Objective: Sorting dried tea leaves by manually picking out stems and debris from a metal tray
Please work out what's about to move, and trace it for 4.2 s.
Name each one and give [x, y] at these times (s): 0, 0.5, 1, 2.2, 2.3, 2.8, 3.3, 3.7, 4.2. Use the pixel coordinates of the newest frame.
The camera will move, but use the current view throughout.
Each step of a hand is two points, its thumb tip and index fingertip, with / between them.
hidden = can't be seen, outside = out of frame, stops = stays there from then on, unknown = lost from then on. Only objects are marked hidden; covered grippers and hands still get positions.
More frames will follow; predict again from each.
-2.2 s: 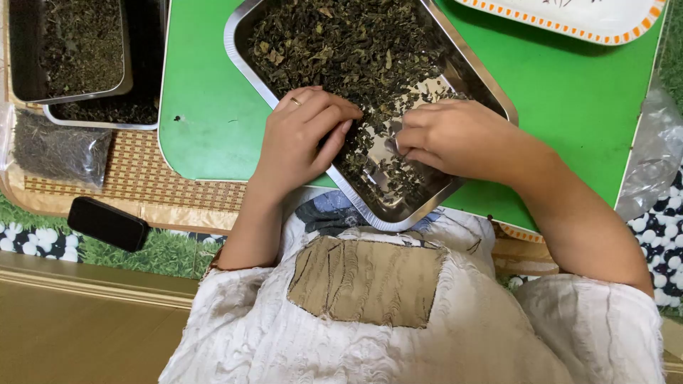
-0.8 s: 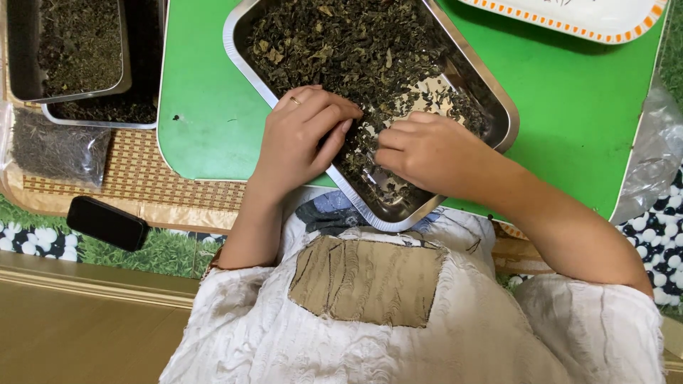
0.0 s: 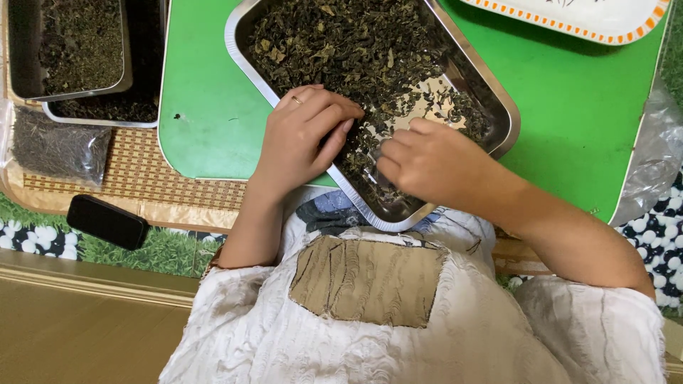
right hand: [387, 165]/[387, 164] [432, 105]/[437, 105] [515, 70]/[504, 64] [453, 120]/[461, 118] [453, 119]/[456, 121] [528, 61]/[520, 60] [476, 102]/[463, 93] [466, 119]/[440, 96] [465, 105]/[450, 92]

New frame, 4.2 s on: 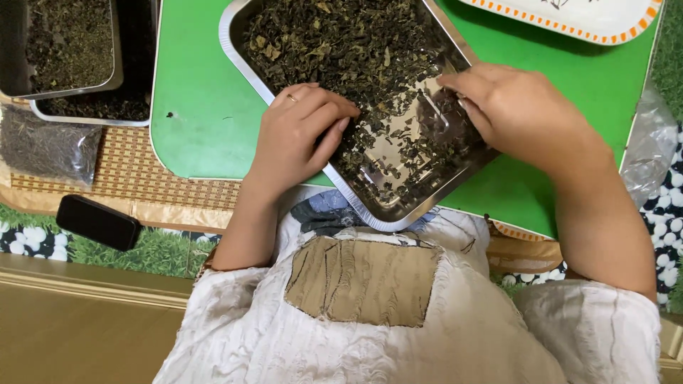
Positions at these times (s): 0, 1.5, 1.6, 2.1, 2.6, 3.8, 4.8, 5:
left hand: [347, 115]/[354, 113] [349, 120]/[354, 118] [350, 121]/[354, 119] [350, 121]/[353, 121] [351, 121]/[352, 121] [391, 146]/[390, 141] [392, 153]/[389, 143] [393, 153]/[389, 148]
right hand: [460, 107]/[446, 94] [435, 112]/[437, 102] [431, 115]/[433, 108] [428, 119]/[424, 109] [425, 114]/[423, 107] [401, 143]/[397, 136] [401, 147]/[401, 143] [400, 150]/[400, 147]

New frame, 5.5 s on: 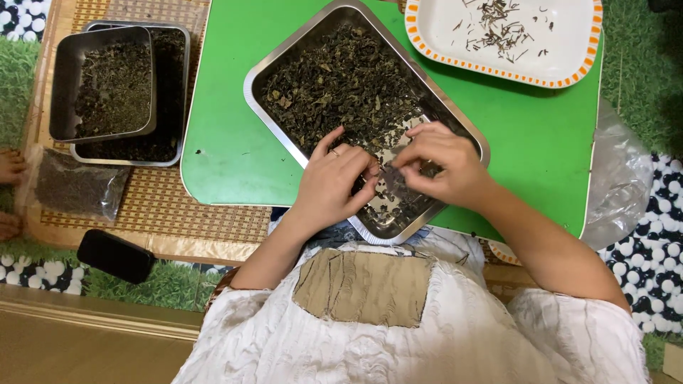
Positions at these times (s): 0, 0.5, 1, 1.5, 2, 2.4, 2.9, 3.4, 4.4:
small dried tea sprig: [393, 165] [510, 49] hidden hidden hidden hidden hidden hidden hidden
left hand: [377, 178]/[373, 175] [385, 183]/[373, 179] [379, 189]/[366, 183] [378, 186]/[366, 181] [369, 187]/[354, 190] [369, 186]/[354, 185] [367, 183]/[353, 185] [367, 183]/[350, 186] [362, 189]/[352, 191]
right hand: [396, 168]/[394, 166] [514, 56]/[504, 49] [422, 125]/[417, 116] [426, 133]/[405, 117] [417, 144]/[400, 131] [418, 140]/[397, 124] [409, 144]/[394, 130] [392, 134]/[398, 129] unknown

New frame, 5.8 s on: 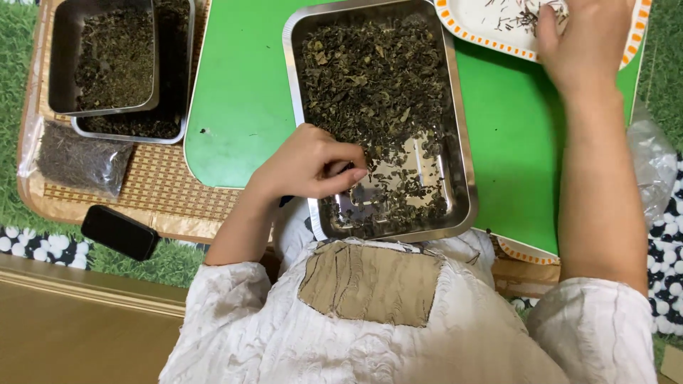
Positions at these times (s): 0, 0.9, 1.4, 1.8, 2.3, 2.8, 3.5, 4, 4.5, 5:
left hand: [362, 170]/[356, 179] [356, 79]/[350, 60] [354, 70]/[348, 58] [351, 68]/[346, 60] [353, 66]/[347, 55] [361, 76]/[353, 67] [368, 69]/[358, 62] stops
right hand: [548, 8]/outside [383, 146]/[370, 135] [401, 187]/[393, 185] [404, 144]/[396, 141] [381, 155]/[386, 166] [385, 156]/[383, 148] [390, 154]/[397, 150] [388, 161]/[382, 162] [454, 81]/[446, 83] [427, 124]/[416, 99]

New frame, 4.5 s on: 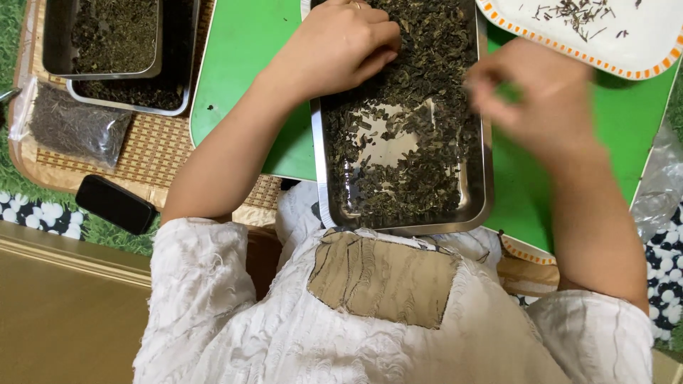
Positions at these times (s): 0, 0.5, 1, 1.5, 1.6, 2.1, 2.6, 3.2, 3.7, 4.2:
dried tea leaf with stem: hidden hidden hidden [441, 119] [446, 113] [445, 104] [442, 99] [442, 103] [438, 102] [436, 108]
left hand: [391, 55]/[381, 46] [392, 55]/[382, 47] [390, 57]/[381, 48] [437, 112]/[446, 118] [445, 115]/[445, 126] [445, 109]/[442, 117] [439, 104]/[433, 109] [437, 108]/[434, 115] [435, 105]/[432, 103] [434, 110]/[424, 110]
right hand: [482, 75]/[474, 77] [449, 119]/[439, 91] [387, 169]/[393, 181] [441, 118]/[453, 117] [444, 108]/[458, 110] [446, 100]/[449, 98] [446, 98]/[448, 95] [448, 98]/[446, 96] [443, 99]/[442, 97] [441, 107]/[440, 106]

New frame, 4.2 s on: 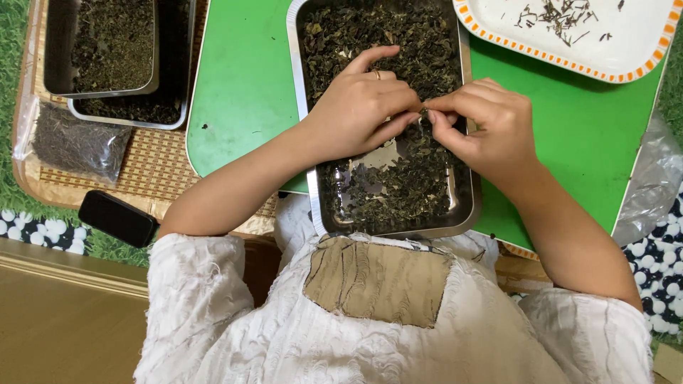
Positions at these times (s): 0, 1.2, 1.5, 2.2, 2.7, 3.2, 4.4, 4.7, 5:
dried tea leaf with stem: [424, 111] [429, 115] [428, 112] [425, 121] [435, 124] [427, 122] stops
left hand: [421, 113]/[412, 114] [424, 118]/[418, 126] [425, 110]/[419, 116] [419, 121]/[416, 129] [403, 113]/[405, 123] [426, 131]/[423, 126] [421, 110]/[423, 109] [416, 109]/[416, 109] [413, 108]/[410, 107]
right hand: [429, 110]/[428, 109] [434, 109]/[433, 114] [432, 105]/[434, 110] [431, 120]/[434, 123] [440, 124]/[439, 126] [433, 116]/[431, 119] [435, 116]/[438, 121] [432, 118]/[434, 124] [438, 118]/[436, 121]

